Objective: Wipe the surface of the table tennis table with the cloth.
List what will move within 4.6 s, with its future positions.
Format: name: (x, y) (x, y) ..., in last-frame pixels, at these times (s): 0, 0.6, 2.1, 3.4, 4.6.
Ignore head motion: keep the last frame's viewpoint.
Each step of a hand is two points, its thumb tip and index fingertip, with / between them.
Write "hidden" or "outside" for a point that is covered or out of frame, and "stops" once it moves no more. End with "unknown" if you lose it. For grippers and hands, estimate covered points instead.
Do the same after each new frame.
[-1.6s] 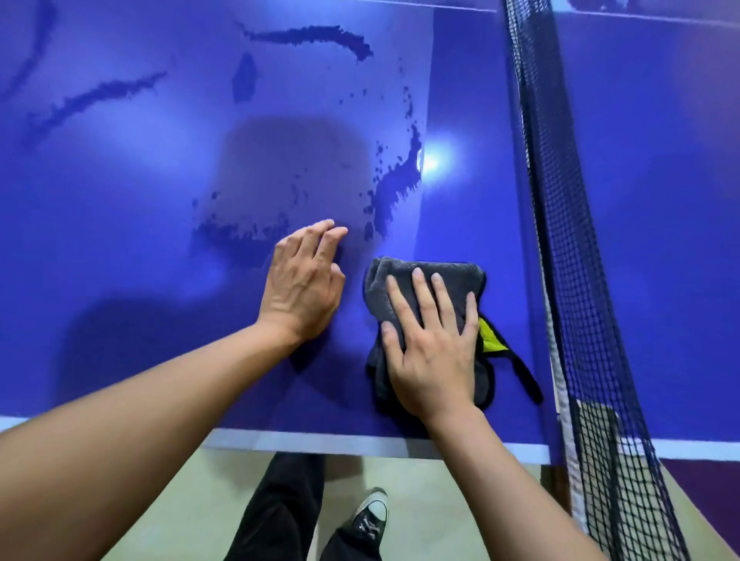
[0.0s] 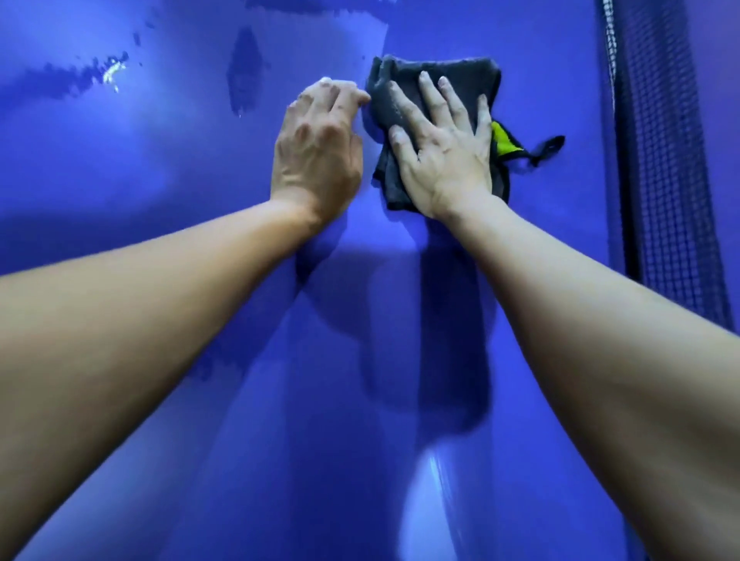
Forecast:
dark gray and yellow cloth: (437, 133) (392, 519) outside (197, 520) (211, 68)
left hand: (338, 136)/(354, 109) outside/(225, 493) (186, 131)/(177, 79) (47, 536)/(56, 458) (62, 170)/(67, 125)
right hand: (400, 123)/(399, 80) (343, 521)/(346, 462) outside (140, 538)/(133, 473) (166, 48)/(177, 5)

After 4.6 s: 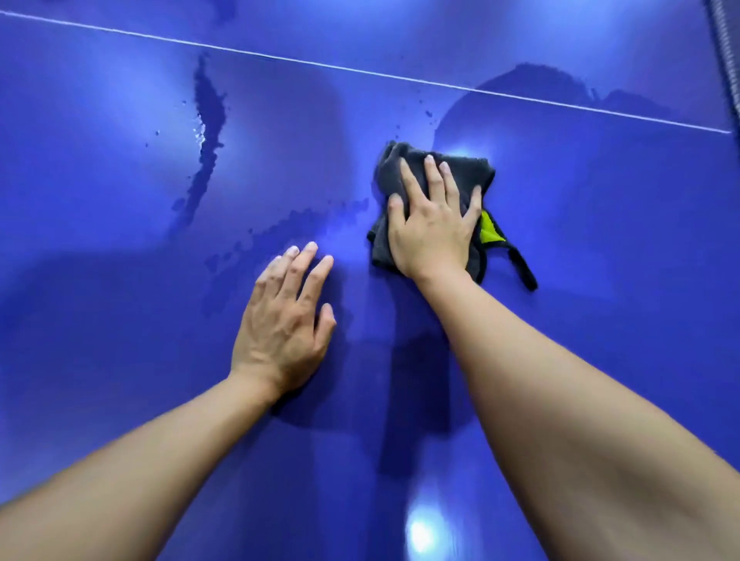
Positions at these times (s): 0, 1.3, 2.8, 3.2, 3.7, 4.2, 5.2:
dark gray and yellow cloth: (430, 212) (349, 434) (497, 184) (699, 173) (642, 155) (413, 117) (614, 210)
left hand: (322, 302)/(319, 260) (250, 446)/(254, 399) (480, 307)/(472, 274) (550, 293)/(534, 262) (489, 286)/(485, 246) (476, 315)/(472, 274) (410, 346)/(407, 303)
right hand: (400, 197)/(408, 162) (303, 436)/(309, 381) (475, 178)/(466, 144) (675, 162)/(681, 132) (620, 140)/(640, 116) (387, 115)/(381, 84) (582, 199)/(597, 169)

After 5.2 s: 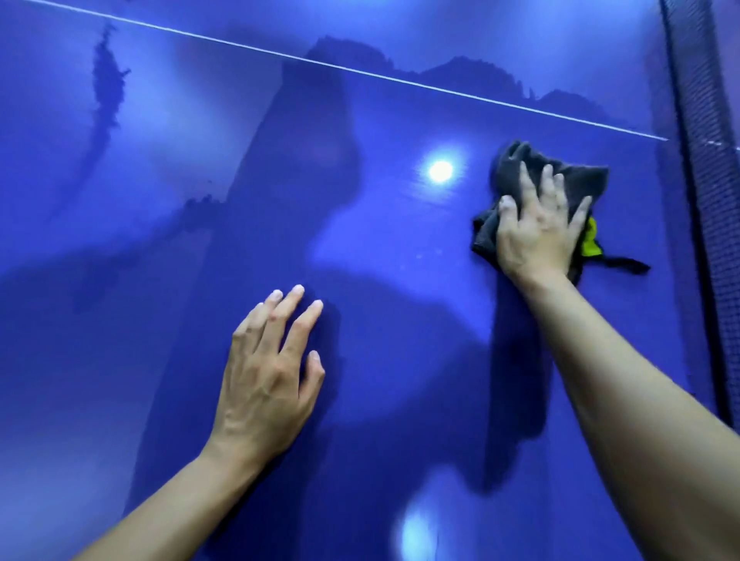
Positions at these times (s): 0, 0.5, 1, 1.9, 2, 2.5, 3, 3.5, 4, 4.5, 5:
dark gray and yellow cloth: (540, 213) (292, 221) (662, 336) (236, 371) (253, 372) (696, 508) (521, 494) (191, 521) outside outside outside
left hand: (307, 349)/(308, 303) (287, 392)/(292, 342) (368, 439)/(374, 386) outside/(180, 535) outside/(188, 541) outside outside outside outside outside outside
right hand: (508, 201)/(526, 170) (263, 226)/(261, 183) (635, 326)/(652, 291) (190, 388)/(196, 331) (219, 388)/(223, 333) (669, 498)/(692, 452) (482, 482)/(509, 431) (146, 549)/(155, 483) outside/(625, 554) outside outside

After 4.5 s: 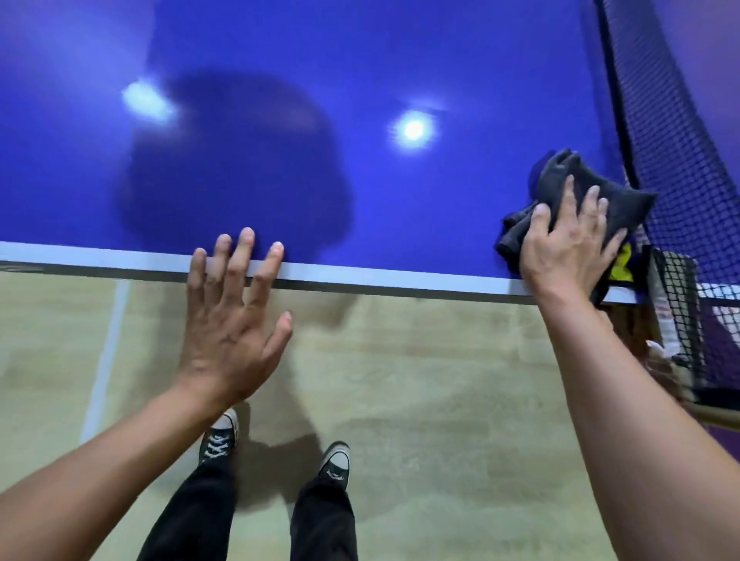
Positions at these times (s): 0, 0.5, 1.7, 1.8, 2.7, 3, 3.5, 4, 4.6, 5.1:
dark gray and yellow cloth: (573, 226) (272, 196) (165, 25) outside outside outside (63, 118) outside (32, 16) outside
left hand: (284, 310)/(271, 246) (101, 277)/(100, 230) (3, 53)/(17, 31) (16, 12)/outside (25, 3)/outside outside outside outside outside outside
right hand: (546, 209)/(576, 181) (233, 188)/(253, 143) (128, 10)/outside outside outside outside (24, 114)/(39, 67) outside (2, 9)/outside outside

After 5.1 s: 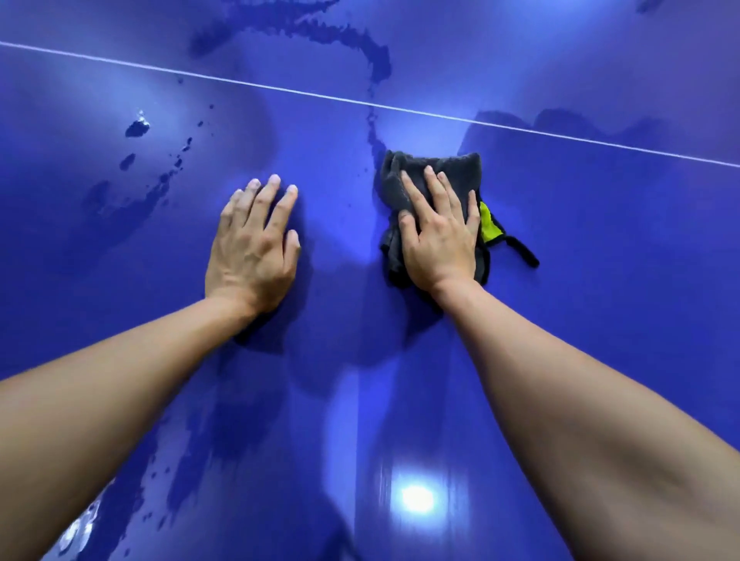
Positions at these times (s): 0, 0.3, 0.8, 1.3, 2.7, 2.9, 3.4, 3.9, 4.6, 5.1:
dark gray and yellow cloth: (432, 220) (437, 137) (388, 193) (362, 412) (273, 442) (298, 357) (335, 123) (283, 186) (166, 542) outside
left hand: (287, 230)/(284, 190) (287, 230)/(283, 188) (282, 230)/(281, 193) (243, 516)/(249, 463) (138, 427)/(153, 381) (160, 332)/(171, 288) (156, 302)/(162, 255) (159, 303)/(166, 261) outside outside
right hand: (409, 213)/(409, 175) (412, 132)/(411, 97) (360, 196)/(351, 160) (330, 422)/(320, 376) (239, 433)/(242, 383) (265, 345)/(271, 301) (302, 116)/(307, 81) (248, 184)/(253, 145) (116, 544)/(124, 486) outside

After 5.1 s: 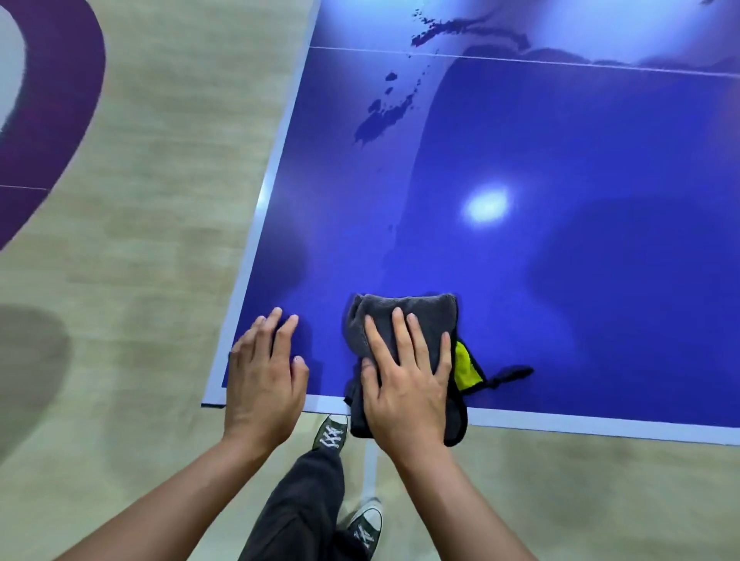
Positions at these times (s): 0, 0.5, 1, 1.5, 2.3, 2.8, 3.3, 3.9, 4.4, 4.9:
dark gray and yellow cloth: (405, 365) (397, 219) (435, 92) (315, 69) (363, 97) (406, 127) (299, 166) (372, 198) (390, 245) (317, 367)
left hand: (295, 358)/(290, 327) (318, 228)/(308, 205) (314, 140)/(306, 117) (312, 139)/(307, 118) (308, 137)/(302, 119) (266, 279)/(263, 249) (258, 285)/(258, 254) (219, 379)/(230, 350) (216, 395)/(223, 363) (215, 431)/(234, 385)
right hand: (370, 359)/(373, 318) (371, 212)/(373, 184) (413, 80)/(428, 66) (294, 64)/(290, 53) (338, 100)/(338, 81) (387, 131)/(386, 110) (272, 173)/(274, 149) (341, 201)/(351, 171) (365, 247)/(374, 217) (291, 382)/(291, 341)

